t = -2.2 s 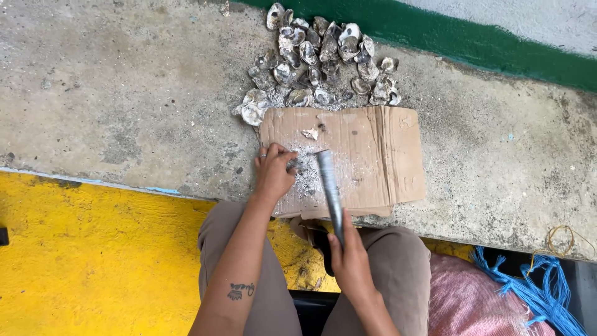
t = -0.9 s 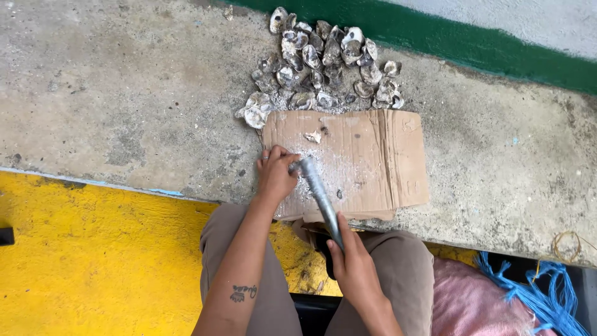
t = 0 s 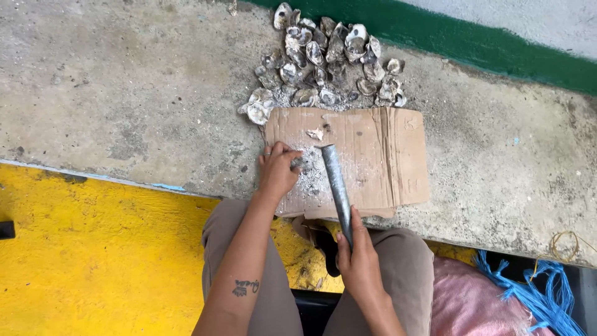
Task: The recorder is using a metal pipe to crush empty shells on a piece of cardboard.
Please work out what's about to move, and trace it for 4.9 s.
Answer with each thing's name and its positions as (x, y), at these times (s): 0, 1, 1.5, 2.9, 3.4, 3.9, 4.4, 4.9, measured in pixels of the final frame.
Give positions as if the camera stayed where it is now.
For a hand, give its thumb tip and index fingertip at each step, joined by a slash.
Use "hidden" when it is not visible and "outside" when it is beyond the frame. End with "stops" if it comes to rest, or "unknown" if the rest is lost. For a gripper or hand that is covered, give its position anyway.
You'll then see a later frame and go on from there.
metal pipe with a spike: (344, 216) (335, 219) (338, 220) (342, 217) (334, 230) (335, 228) (338, 230) (344, 231)
left hand: (301, 172)/(302, 155) (295, 161)/(295, 149) (298, 167)/(297, 156) (296, 162)/(287, 153) (299, 166)/(291, 157) (299, 166)/(292, 161) stops
right hand: (341, 235)/(357, 207) (334, 233)/(345, 208) (336, 236)/(348, 210) (336, 233)/(352, 210) (329, 236)/(341, 213) (331, 235)/(343, 213) (332, 240)/(343, 215) (338, 241)/(353, 217)

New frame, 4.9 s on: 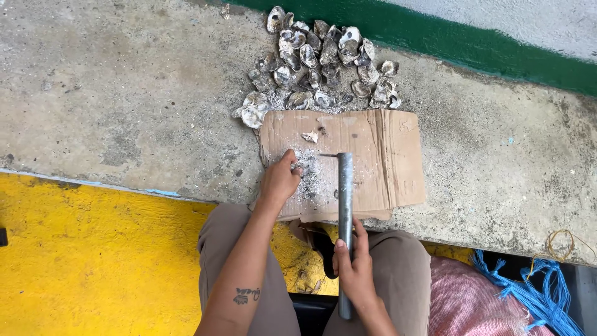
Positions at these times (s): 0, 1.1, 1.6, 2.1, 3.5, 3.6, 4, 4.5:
metal pipe with a spike: (345, 232) (337, 233) (343, 234) (359, 234) (353, 225) (352, 225) (350, 233) (347, 232)
gray oyster shell: (296, 167) (298, 165) (294, 166) (223, 145) hidden hidden outside hidden
gray and white oyster shell: (322, 100) (322, 100) (322, 100) (322, 100) (329, 88) (331, 97) (304, 140) (302, 166)
left hand: (300, 169)/(293, 164) (300, 169)/(292, 164) (297, 166)/(288, 161) (223, 152)/(217, 147) (326, 100)/(331, 96) (329, 100)/(329, 101) (304, 138)/(304, 137) (299, 163)/(295, 150)
right hand: (339, 242)/(354, 217) (330, 242)/(345, 217) (338, 245)/(349, 222) (355, 235)/(366, 219) (345, 231)/(359, 216) (344, 232)/(358, 216) (339, 237)/(359, 216) (336, 237)/(357, 216)

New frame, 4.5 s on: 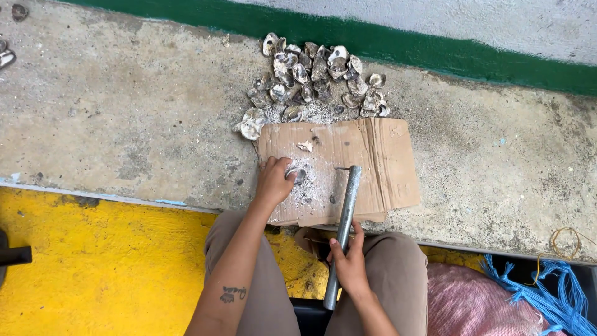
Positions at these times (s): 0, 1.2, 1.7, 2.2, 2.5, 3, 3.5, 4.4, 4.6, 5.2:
metal pipe with a spike: (342, 236) (345, 233) (327, 239) (331, 237) (327, 239) (331, 230) (335, 229) (335, 239) (336, 244) (326, 240)
left hand: (294, 172)/(290, 160) (286, 170)/(282, 164) (288, 176)/(282, 168) (285, 175)/(283, 172) (285, 177)/(283, 171) (284, 178)/(283, 172) (284, 178)/(283, 172) (285, 174)/(283, 168) (285, 171)/(282, 166) (290, 189)/(284, 171)
right hand: (332, 241)/(352, 220) (337, 242)/(354, 218) (321, 247)/(334, 221) (325, 245)/(339, 220) (320, 246)/(333, 219) (327, 244)/(340, 217) (331, 248)/(348, 219) (328, 246)/(343, 220) (328, 250)/(344, 225) (317, 244)/(331, 219)

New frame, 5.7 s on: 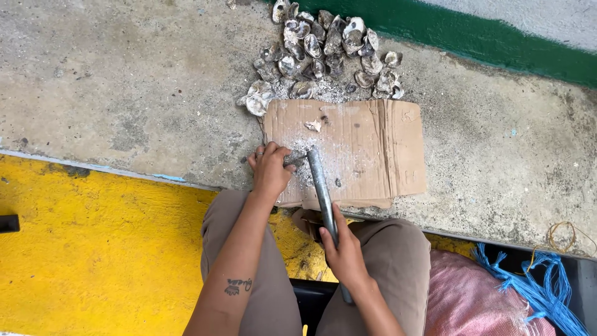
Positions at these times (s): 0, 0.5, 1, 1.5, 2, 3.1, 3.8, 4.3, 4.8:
metal pipe with a spike: (329, 224) (341, 218) (346, 217) (328, 224) (334, 217) (337, 219) (332, 218) (335, 216) (328, 227)
right hand: (322, 231)/(337, 204) (334, 230)/(354, 204) (338, 231)/(358, 208) (322, 232)/(336, 206) (329, 233)/(346, 208) (330, 231)/(347, 205) (326, 231)/(341, 203) (329, 229)/(347, 204) (320, 231)/(333, 207)

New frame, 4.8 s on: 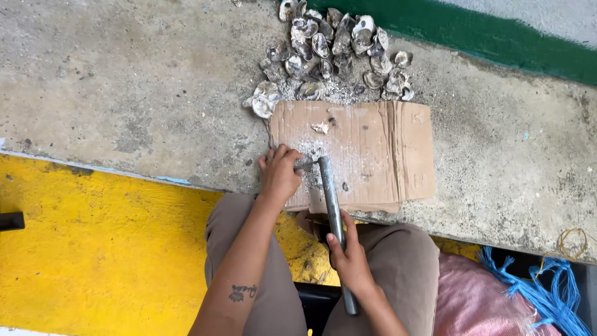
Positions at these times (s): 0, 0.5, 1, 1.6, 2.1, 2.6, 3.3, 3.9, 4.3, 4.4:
right hand: (329, 237)/(342, 213) (330, 240)/(345, 215) (331, 239)/(345, 214) (331, 242)/(345, 217) (341, 240)/(358, 216) (334, 240)/(349, 217) (335, 239)/(352, 214) (338, 238)/(356, 214) (338, 238)/(354, 213) (330, 238)/(344, 212)

